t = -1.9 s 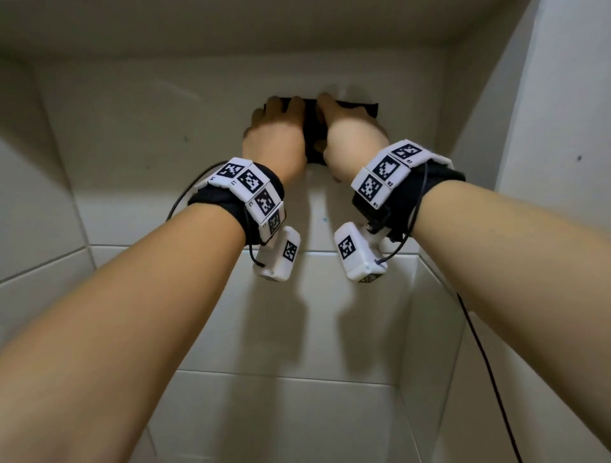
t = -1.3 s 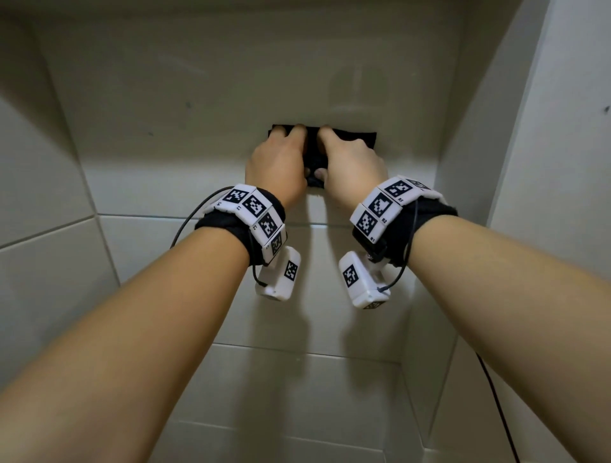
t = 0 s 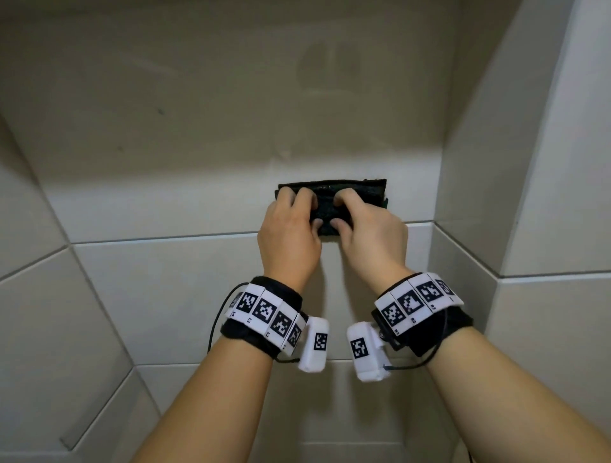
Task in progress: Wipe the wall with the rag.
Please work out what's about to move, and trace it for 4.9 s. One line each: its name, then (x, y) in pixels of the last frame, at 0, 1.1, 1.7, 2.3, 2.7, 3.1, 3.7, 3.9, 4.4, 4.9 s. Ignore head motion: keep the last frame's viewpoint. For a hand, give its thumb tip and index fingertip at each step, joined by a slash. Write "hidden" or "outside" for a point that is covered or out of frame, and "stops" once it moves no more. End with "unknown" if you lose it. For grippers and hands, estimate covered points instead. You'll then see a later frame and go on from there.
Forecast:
black folded rag: (331, 204) (331, 198) (384, 198) (381, 146) (380, 58) (376, 54) (328, 50) (291, 52) (179, 72) (129, 83)
left hand: (314, 224)/(310, 208) (314, 217)/(312, 199) (359, 216)/(361, 200) (358, 164)/(356, 141) (351, 78)/(349, 49) (340, 100)/(346, 64) (285, 94)/(295, 43) (254, 92)/(263, 52) (166, 103)/(144, 77) (120, 104)/(98, 74)
right hand: (335, 219)/(336, 204) (332, 215)/(337, 197) (389, 216)/(393, 197) (388, 163)/(395, 134) (390, 92)/(393, 39) (396, 96)/(390, 35) (355, 84)/(335, 24) (318, 78)/(297, 26) (191, 88)/(177, 52) (152, 99)/(133, 68)

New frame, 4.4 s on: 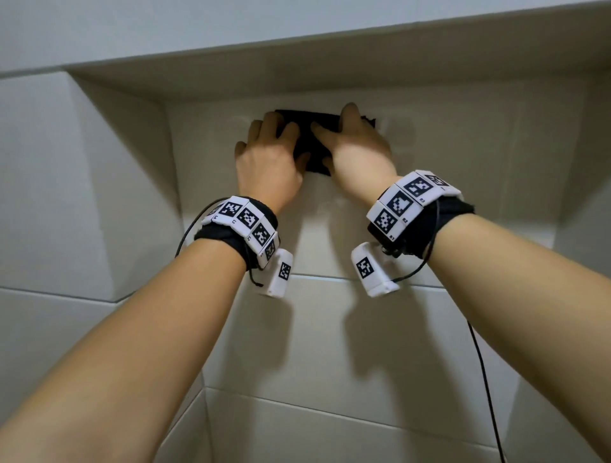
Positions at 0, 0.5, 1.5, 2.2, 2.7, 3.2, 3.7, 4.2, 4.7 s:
black folded rag: (318, 141) (276, 146) (240, 243) (224, 191) (207, 132) (208, 159) (219, 205) (229, 261) (231, 239)
left hand: (302, 162)/(289, 143) (264, 160)/(253, 138) (235, 256)/(224, 242) (218, 200)/(205, 188) (198, 141)/(186, 125) (199, 166)/(190, 147) (211, 213)/(200, 193) (220, 267)/(215, 256) (221, 246)/(214, 236)
right hand: (327, 154)/(320, 127) (292, 159)/(281, 135) (259, 255)/(241, 224) (239, 196)/(231, 185) (220, 134)/(212, 118) (230, 172)/(223, 162) (232, 213)/(229, 206) (246, 272)/(233, 256) (245, 248)/(233, 234)

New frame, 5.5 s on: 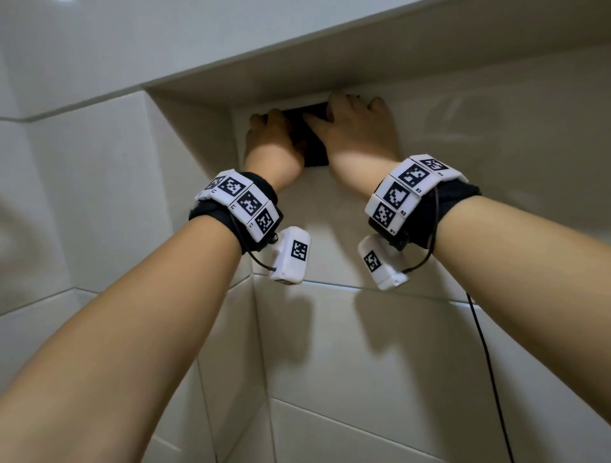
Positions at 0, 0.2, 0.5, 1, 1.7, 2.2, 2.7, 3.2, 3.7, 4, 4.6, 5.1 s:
black folded rag: (312, 135) (360, 121) (476, 109) outside outside outside outside outside (605, 324) (541, 318) (412, 301) (374, 296)
left hand: (302, 141)/(283, 129) (346, 129)/(327, 113) (454, 125)/(436, 103) outside outside (590, 321)/(608, 297) (587, 354)/(603, 316) outside (576, 349)/(586, 326) (513, 340)/(521, 318) (397, 318)/(402, 299) (365, 317)/(363, 302)
right hand: (322, 129)/(312, 112) (377, 121)/(362, 97) (517, 122)/(487, 82) outside outside outside outside outside outside (589, 381)/(567, 322) (448, 357)/(429, 307) (418, 346)/(399, 304)

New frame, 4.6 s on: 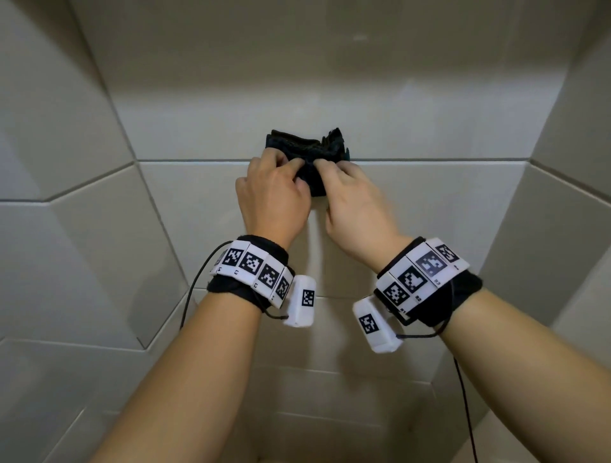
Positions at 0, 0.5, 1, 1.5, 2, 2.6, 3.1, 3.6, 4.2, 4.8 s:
black folded rag: (307, 163) (272, 163) (381, 163) (433, 161) (377, 163) (228, 164) (167, 161) (245, 163) (383, 161) (300, 162)
left hand: (295, 182)/(300, 165) (265, 186)/(263, 174) (369, 194)/(368, 174) (419, 196)/(417, 168) (364, 194)/(362, 170) (225, 197)/(219, 168) (170, 189)/(164, 170) (245, 198)/(243, 186) (376, 205)/(371, 172) (295, 203)/(289, 166)
right hand: (337, 206)/(323, 166) (312, 201)/(295, 167) (420, 204)/(413, 162) (468, 212)/(459, 160) (408, 211)/(397, 159) (259, 205)/(241, 158) (196, 201)/(179, 155) (282, 199)/(264, 157) (417, 209)/(409, 159) (329, 211)/(317, 160)

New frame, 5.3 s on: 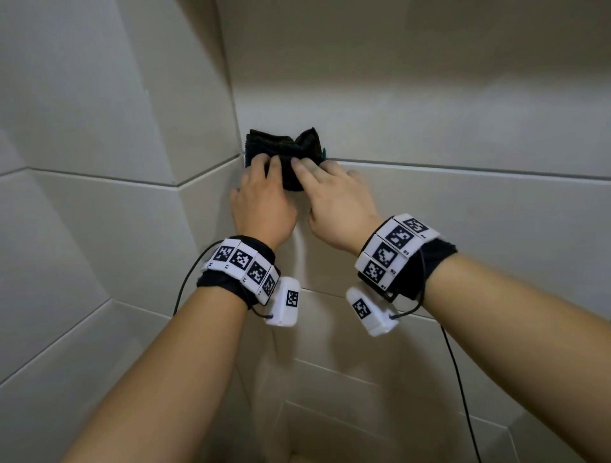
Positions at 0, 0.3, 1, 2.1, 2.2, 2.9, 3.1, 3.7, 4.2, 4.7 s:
black folded rag: (285, 159) (279, 162) (287, 224) (293, 249) (292, 233) (302, 203) (305, 227) (302, 226) (295, 162) (319, 171)
left hand: (280, 198)/(274, 160) (276, 184)/(270, 169) (286, 228)/(276, 226) (289, 250)/(282, 253) (289, 233)/(281, 235) (298, 204)/(289, 204) (301, 227)/(294, 228) (297, 226)/(290, 229) (283, 159)/(275, 159) (311, 169)/(301, 166)
right hand: (314, 203)/(299, 157) (307, 196)/(293, 163) (311, 242)/(297, 211) (313, 266)/(298, 233) (314, 247)/(299, 215) (331, 226)/(317, 194) (335, 251)/(320, 221) (329, 246)/(315, 215) (324, 186)/(311, 147) (353, 199)/(339, 159)

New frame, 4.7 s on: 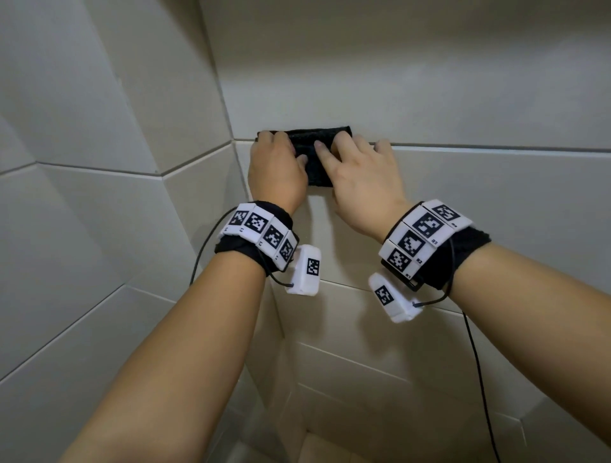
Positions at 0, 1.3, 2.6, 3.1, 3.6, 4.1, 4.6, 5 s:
black folded rag: (307, 156) (297, 160) (381, 164) (371, 180) (301, 229) (292, 262) (301, 271) (335, 279)
left hand: (300, 153)/(290, 151) (283, 194)/(284, 157) (359, 202)/(363, 155) (360, 206)/(349, 171) (305, 241)/(286, 225) (290, 274)/(279, 260) (304, 282)/(288, 269) (339, 291)/(320, 277)
right hand: (342, 183)/(328, 142) (330, 181)/(319, 142) (424, 190)/(405, 148) (407, 205)/(393, 163) (326, 248)/(312, 218) (307, 287)/(293, 261) (323, 298)/(309, 269) (362, 309)/(344, 278)

